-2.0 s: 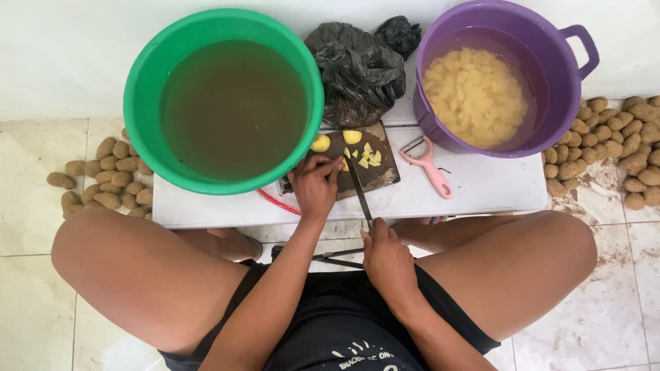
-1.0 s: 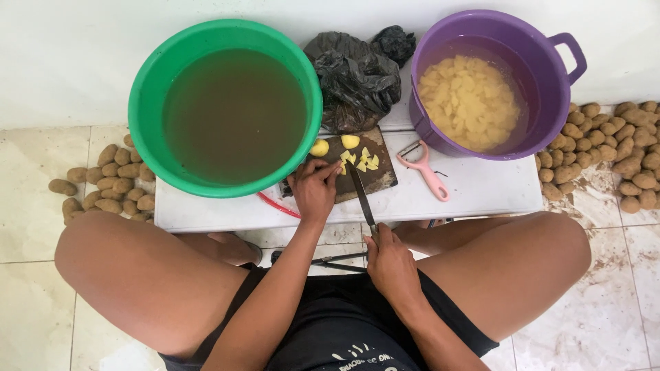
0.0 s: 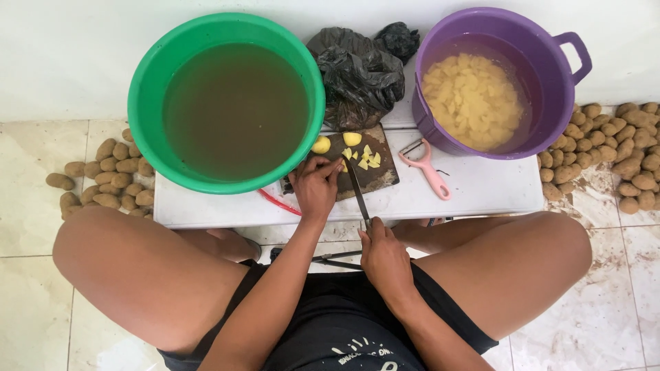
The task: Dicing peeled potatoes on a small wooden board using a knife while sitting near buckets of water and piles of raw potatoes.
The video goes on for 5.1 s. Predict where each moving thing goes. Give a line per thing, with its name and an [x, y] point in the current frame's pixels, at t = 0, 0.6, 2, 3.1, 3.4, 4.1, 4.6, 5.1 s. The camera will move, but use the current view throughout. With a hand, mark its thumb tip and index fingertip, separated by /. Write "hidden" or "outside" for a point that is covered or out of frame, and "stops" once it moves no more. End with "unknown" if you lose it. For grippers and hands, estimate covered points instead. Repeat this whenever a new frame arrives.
right hand: [361, 233]/[374, 223] [373, 240]/[386, 231] [357, 224]/[368, 213] [359, 231]/[371, 219] [355, 225]/[367, 214] [360, 237]/[374, 225] stops

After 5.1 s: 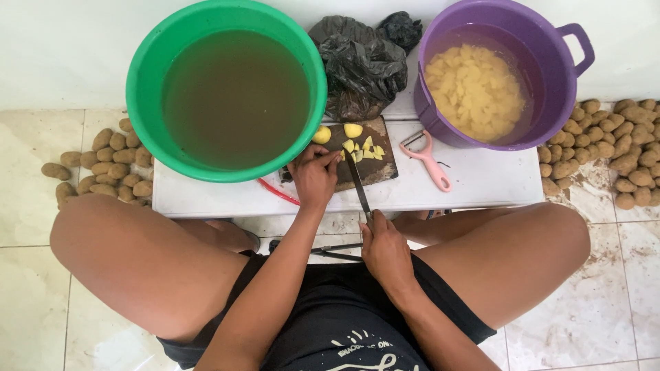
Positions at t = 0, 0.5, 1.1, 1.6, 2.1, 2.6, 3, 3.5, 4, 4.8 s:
kitchen knife: [360, 191] [359, 190] [362, 199] [364, 191] [394, 195] [410, 195] [409, 195] [365, 193] [361, 185] [355, 186]
peeled potato piece: [353, 130] [353, 130] [353, 130] [353, 130] [353, 130] [356, 131] [344, 146] [328, 166] [333, 167] [336, 162]
left hand: [340, 158]/[339, 154] [339, 157]/[339, 154] [339, 156]/[337, 153] [341, 158]/[338, 156] [367, 161]/[350, 140] [358, 139]/[356, 127] [357, 134]/[353, 127] [330, 180]/[324, 151] [337, 174]/[334, 159] [338, 172]/[336, 155]
right hand: [363, 226]/[375, 215] [360, 224]/[373, 212] [365, 232]/[378, 221] [364, 224]/[378, 212] [409, 235]/[407, 209] [426, 242]/[429, 213] [419, 240]/[423, 216] [372, 229]/[378, 206] [368, 220]/[376, 204] [363, 219]/[370, 210]

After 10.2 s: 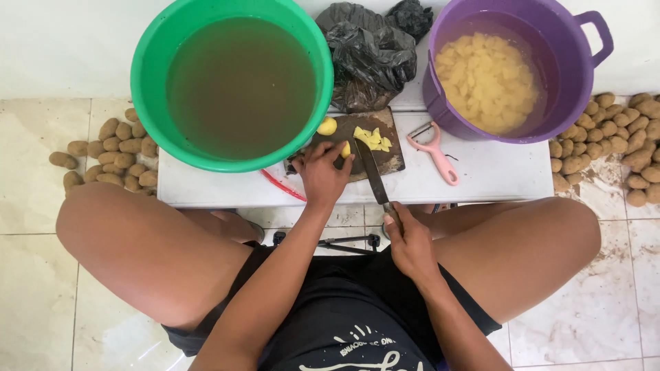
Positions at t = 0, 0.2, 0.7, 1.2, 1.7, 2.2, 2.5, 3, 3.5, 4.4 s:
kitchen knife: [375, 182] [373, 182] [369, 185] [366, 177] [360, 179] [356, 174] [354, 171] [357, 180] [365, 185] [354, 178]
right hand: [388, 215]/[393, 201] [386, 215]/[390, 200] [377, 216]/[384, 202] [372, 212]/[381, 197] [363, 215]/[373, 199] [357, 216]/[369, 200] [353, 210]/[367, 195] [357, 216]/[371, 201] [366, 226]/[379, 210] [355, 216]/[368, 199]

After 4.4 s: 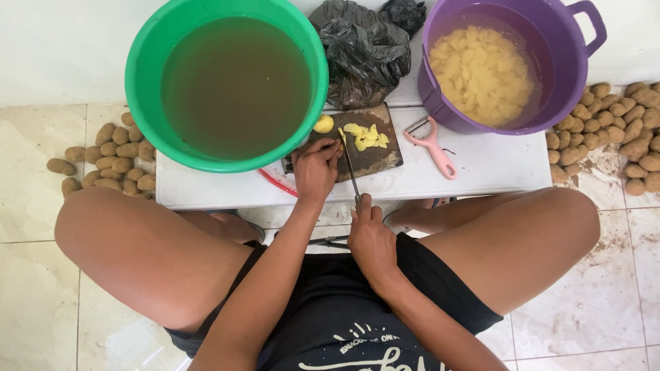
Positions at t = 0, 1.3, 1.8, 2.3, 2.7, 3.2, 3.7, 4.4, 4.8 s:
right hand: [354, 213]/[366, 196] [358, 219]/[369, 201] [357, 217]/[370, 200] [361, 217]/[372, 202] [358, 220]/[368, 202] [355, 217]/[366, 199] [361, 224]/[373, 208] [360, 221]/[370, 203] [358, 222]/[368, 203]

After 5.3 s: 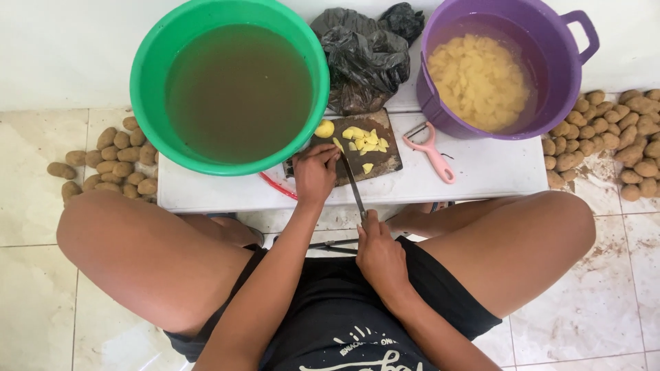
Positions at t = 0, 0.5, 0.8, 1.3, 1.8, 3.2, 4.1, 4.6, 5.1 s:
kitchen knife: [355, 191] [378, 190] [391, 194] [428, 179] [429, 178] [375, 187] [360, 189] [363, 191] [370, 197]
rounded peeled potato piece: [324, 129] [324, 129] [324, 129] [324, 129] [324, 129] [324, 147] [327, 150] [328, 151] [331, 159]
left hand: [335, 156]/[339, 150] [351, 153]/[346, 142] [370, 157]/[357, 135] [390, 173]/[386, 171] [398, 177]/[394, 177] [334, 152]/[324, 134] [320, 160]/[322, 154] [335, 165]/[328, 157] [338, 168]/[330, 156]
right hand: [359, 230]/[371, 212] [384, 226]/[393, 205] [402, 229]/[403, 206] [431, 221]/[445, 201] [429, 219]/[444, 200] [383, 222]/[394, 206] [366, 223]/[377, 204] [372, 229]/[383, 210] [380, 233]/[391, 216]

